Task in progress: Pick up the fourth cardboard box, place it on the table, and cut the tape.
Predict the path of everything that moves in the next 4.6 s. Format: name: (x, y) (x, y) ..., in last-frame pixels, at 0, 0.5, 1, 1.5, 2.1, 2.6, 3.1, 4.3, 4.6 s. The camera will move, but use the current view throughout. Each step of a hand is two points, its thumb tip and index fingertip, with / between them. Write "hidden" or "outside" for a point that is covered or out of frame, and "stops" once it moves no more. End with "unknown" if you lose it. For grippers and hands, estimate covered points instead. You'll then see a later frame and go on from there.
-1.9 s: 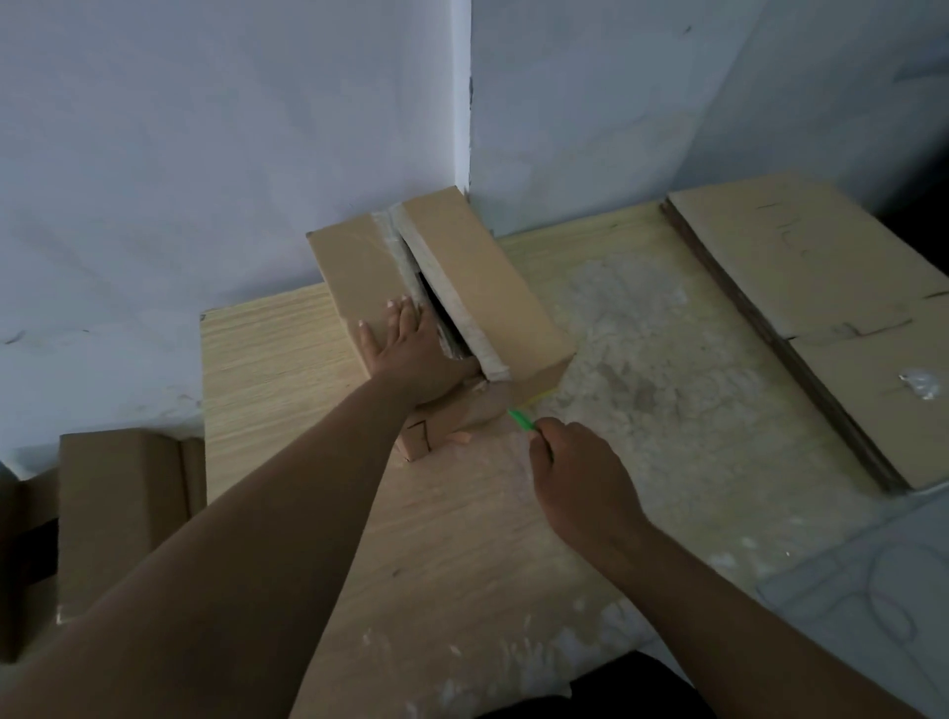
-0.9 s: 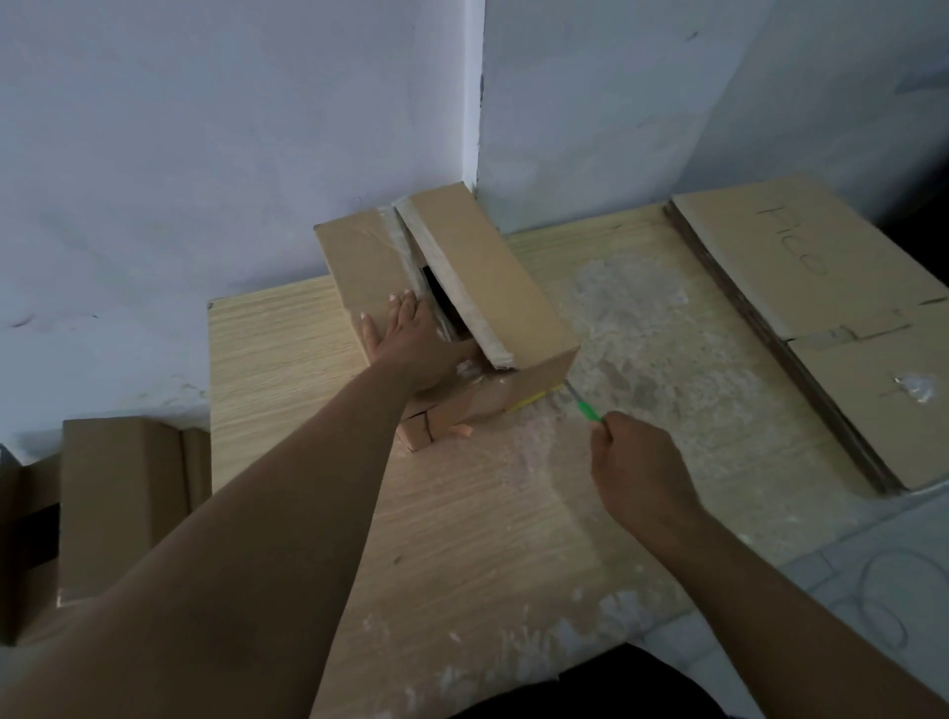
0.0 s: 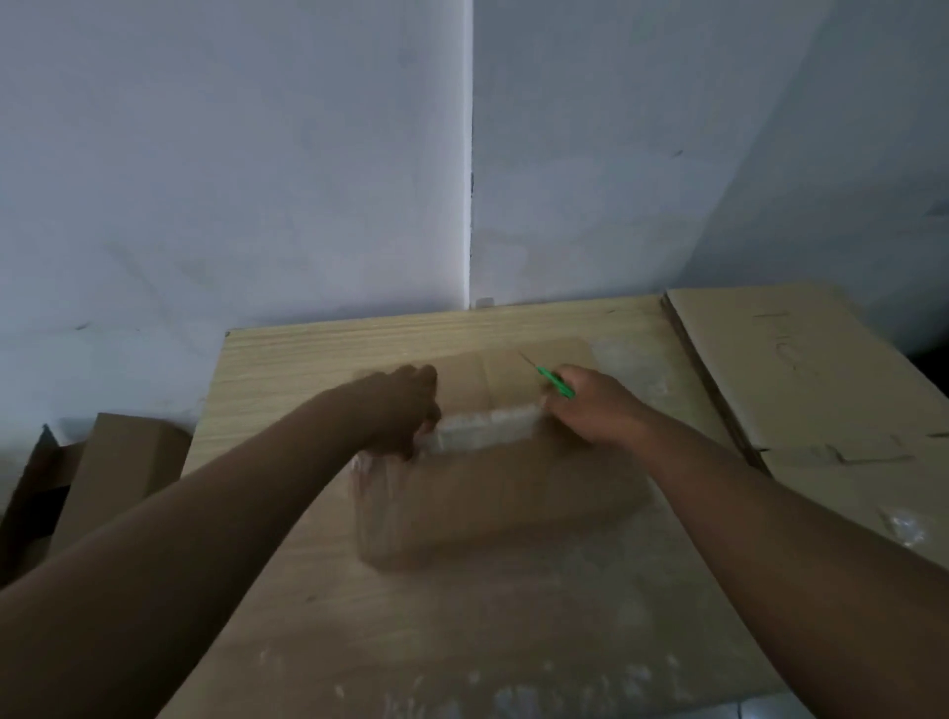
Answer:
brown cardboard box with yellow printed interior: (492, 449) (468, 425) (482, 425) (488, 426) (495, 423) (512, 417) (487, 428) stops
green utility knife: (558, 383) (570, 412) (600, 469) (611, 466) (622, 508) (647, 471) (591, 413) (646, 452) (661, 416)
left hand: (411, 451)/(423, 428) (524, 505)/(514, 420) (513, 502)/(509, 423) (516, 496)/(518, 424) (520, 501)/(522, 428) (522, 492)/(517, 428) (543, 593)/(499, 481) (554, 391)/(524, 393) (558, 412)/(518, 378)
right hand: (545, 394)/(551, 388) (541, 438)/(561, 447) (599, 464)/(612, 482) (607, 459)/(624, 472) (618, 497)/(639, 514) (654, 466)/(675, 490) (581, 431)/(578, 434) (651, 455)/(635, 455) (665, 416)/(653, 418)

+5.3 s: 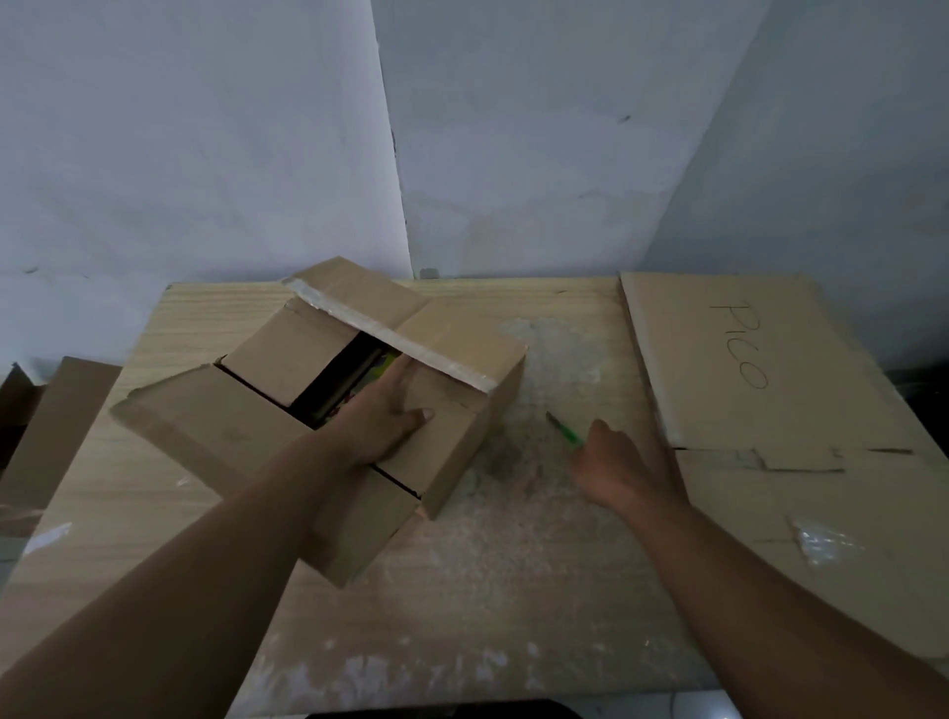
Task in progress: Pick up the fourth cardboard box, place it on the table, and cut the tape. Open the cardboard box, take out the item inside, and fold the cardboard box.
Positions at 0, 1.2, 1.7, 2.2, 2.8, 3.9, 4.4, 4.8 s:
brown cardboard box with yellow printed interior: (363, 400) (307, 361) (314, 394) (312, 434) (326, 428) (327, 436) (319, 424) (308, 433)
green utility knife: (569, 434) (567, 458) stops
left hand: (433, 408)/(417, 347) (318, 432)/(324, 422) (327, 509)/(336, 469) (287, 478)/(310, 462) (233, 396)/(212, 344) (271, 410)/(215, 345) (275, 412)/(217, 345) (240, 410)/(256, 382)
right hand: (583, 446)/(595, 441) (480, 414)/(513, 380) (376, 469)/(404, 458) (389, 466)/(388, 398) (353, 410)/(357, 351) (383, 306)/(381, 299) (408, 422)/(474, 392) (463, 464)/(488, 448)

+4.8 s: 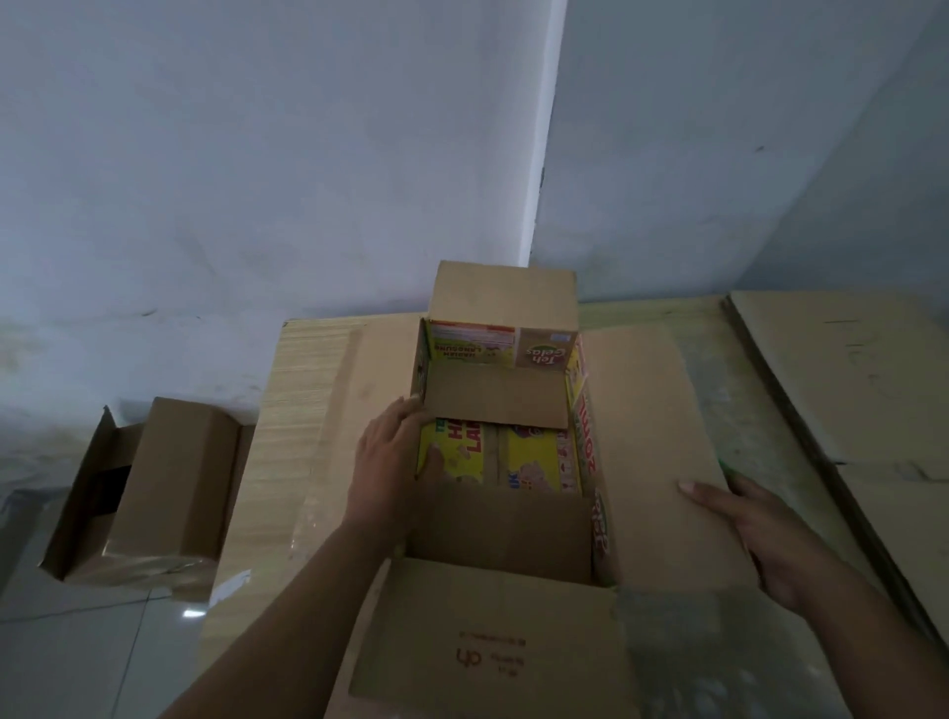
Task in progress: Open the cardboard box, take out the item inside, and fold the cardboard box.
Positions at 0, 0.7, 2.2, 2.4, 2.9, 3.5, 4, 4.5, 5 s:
brown cardboard box with yellow printed interior: (501, 467) (468, 431) (460, 460) (444, 461) (447, 454) (461, 447) (473, 512) (473, 505) (457, 505)
left hand: (434, 447)/(431, 417) (462, 473)/(459, 471) (434, 351)/(430, 349) (398, 355)/(422, 341) (439, 401)/(406, 328) (427, 381)/(415, 339) (438, 429)/(389, 399) (436, 518)/(398, 464) (433, 520)/(396, 464)
right hand: (679, 491)/(681, 474) (558, 337)/(529, 322) (540, 391)/(495, 357) (462, 437)/(455, 369) (534, 358)/(467, 383) (534, 440)/(555, 410) (552, 461)/(560, 465) (582, 473)/(585, 481) (475, 503)/(476, 459)

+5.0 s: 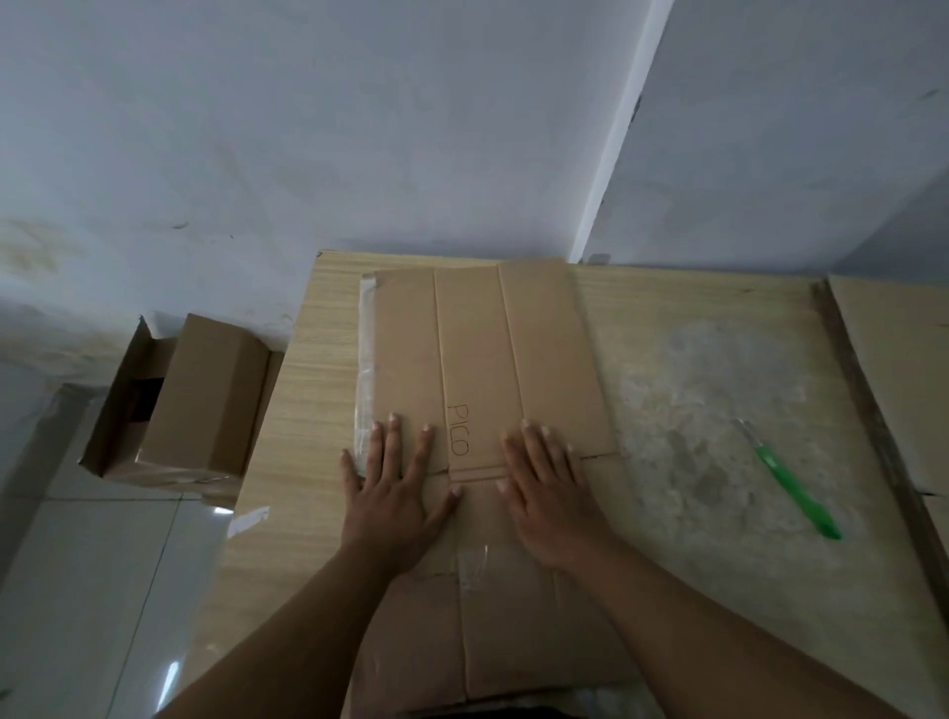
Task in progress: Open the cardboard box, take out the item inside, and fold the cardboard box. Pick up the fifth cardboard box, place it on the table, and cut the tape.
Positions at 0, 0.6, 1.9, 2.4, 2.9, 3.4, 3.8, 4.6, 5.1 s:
brown cardboard box with yellow printed interior: (483, 474) (492, 482) (636, 538) outside outside outside outside outside hidden
left hand: (457, 486)/(424, 422) (423, 477)/(384, 425) (448, 464)/(441, 432) (880, 472)/(836, 448) (948, 511)/(888, 471) (927, 502)/(919, 487) (914, 503)/(874, 474) (534, 429)/(527, 413) (302, 471)/(300, 438)
right hand: (503, 476)/(509, 428) (556, 514)/(594, 458) (747, 487)/(756, 487) outside outside outside outside (669, 431)/(673, 399) (396, 433)/(407, 396)

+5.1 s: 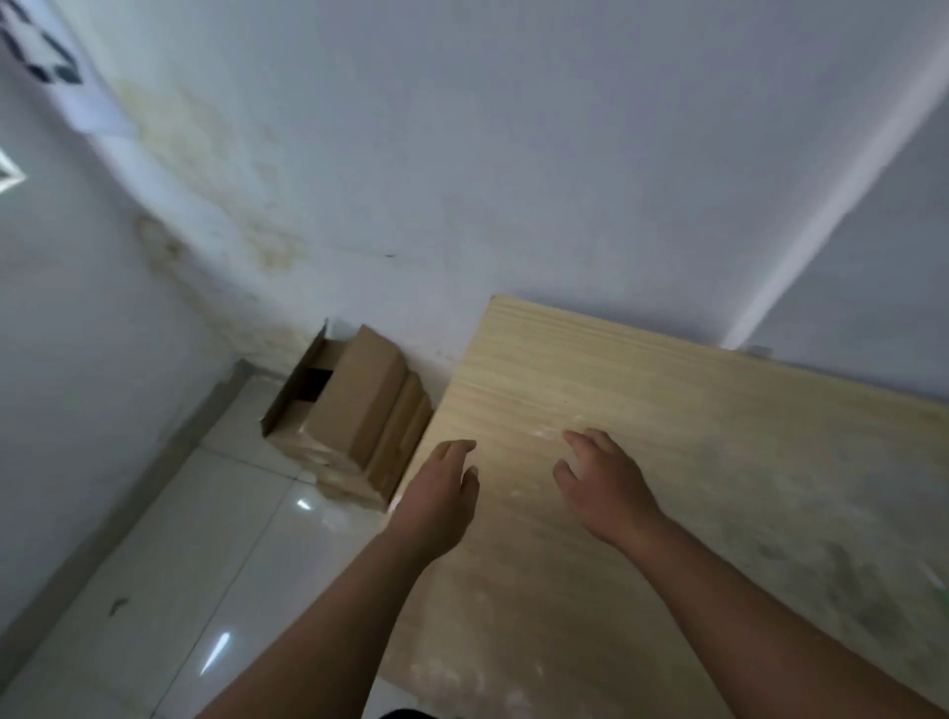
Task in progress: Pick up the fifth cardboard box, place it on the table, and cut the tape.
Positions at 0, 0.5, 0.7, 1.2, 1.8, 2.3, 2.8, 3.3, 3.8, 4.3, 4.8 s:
brown cardboard box with taped seam: hidden (438, 466) (438, 466) (438, 466) (438, 466) (433, 469) (408, 532) (400, 530) (388, 534) (347, 557) (258, 528)
left hand: (472, 470)/(471, 442) (262, 470)/(278, 448) (248, 472)/(269, 452) (320, 488)/(332, 471) (382, 528)/(390, 505) (411, 518)/(418, 490) (377, 556)/(370, 543) (379, 549)/(379, 557) (379, 531)/(375, 549) (357, 509)/(341, 553) (261, 469)/(272, 503)
right hand: (559, 459)/(567, 431) (331, 467)/(366, 438) (318, 472)/(356, 449) (361, 494)/(392, 481) (420, 534)/(445, 520) (445, 524)/(454, 495) (402, 616)/(420, 575) (399, 601)/(418, 566) (358, 604)/(398, 565) (333, 596)/(371, 550) (235, 554)/(286, 496)

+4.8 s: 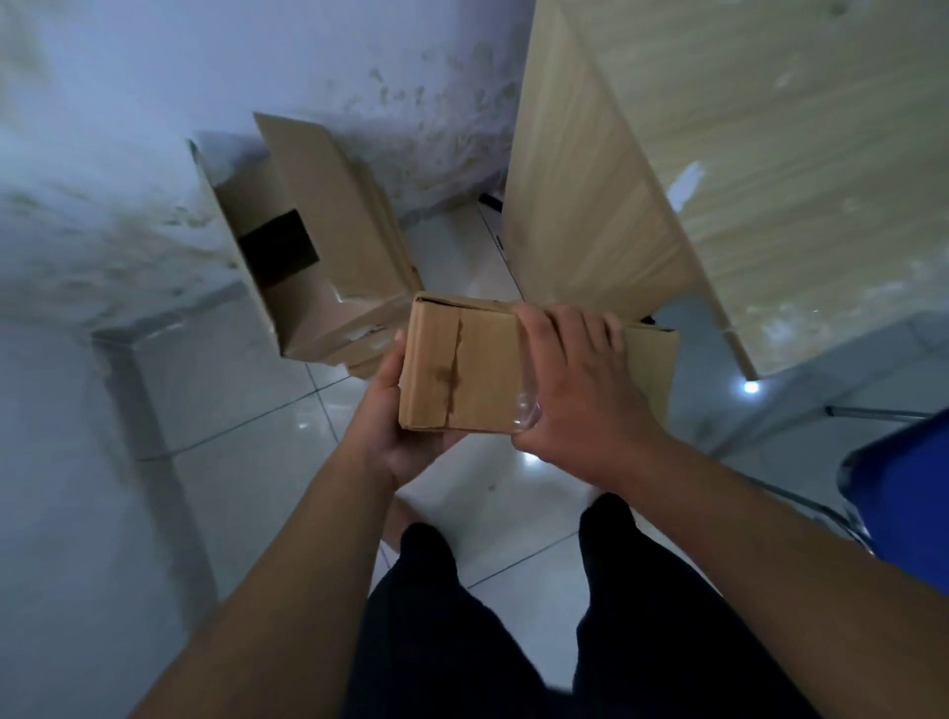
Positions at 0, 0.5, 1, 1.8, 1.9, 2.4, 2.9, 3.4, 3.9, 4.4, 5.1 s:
brown cardboard box with taped seam: (526, 371) (583, 38) outside outside outside outside outside outside outside outside outside
left hand: (411, 336)/(469, 355) outside/(416, 32) unknown
right hand: (521, 419)/(521, 312) (577, 191)/outside outside outside outside outside outside outside outside outside outside

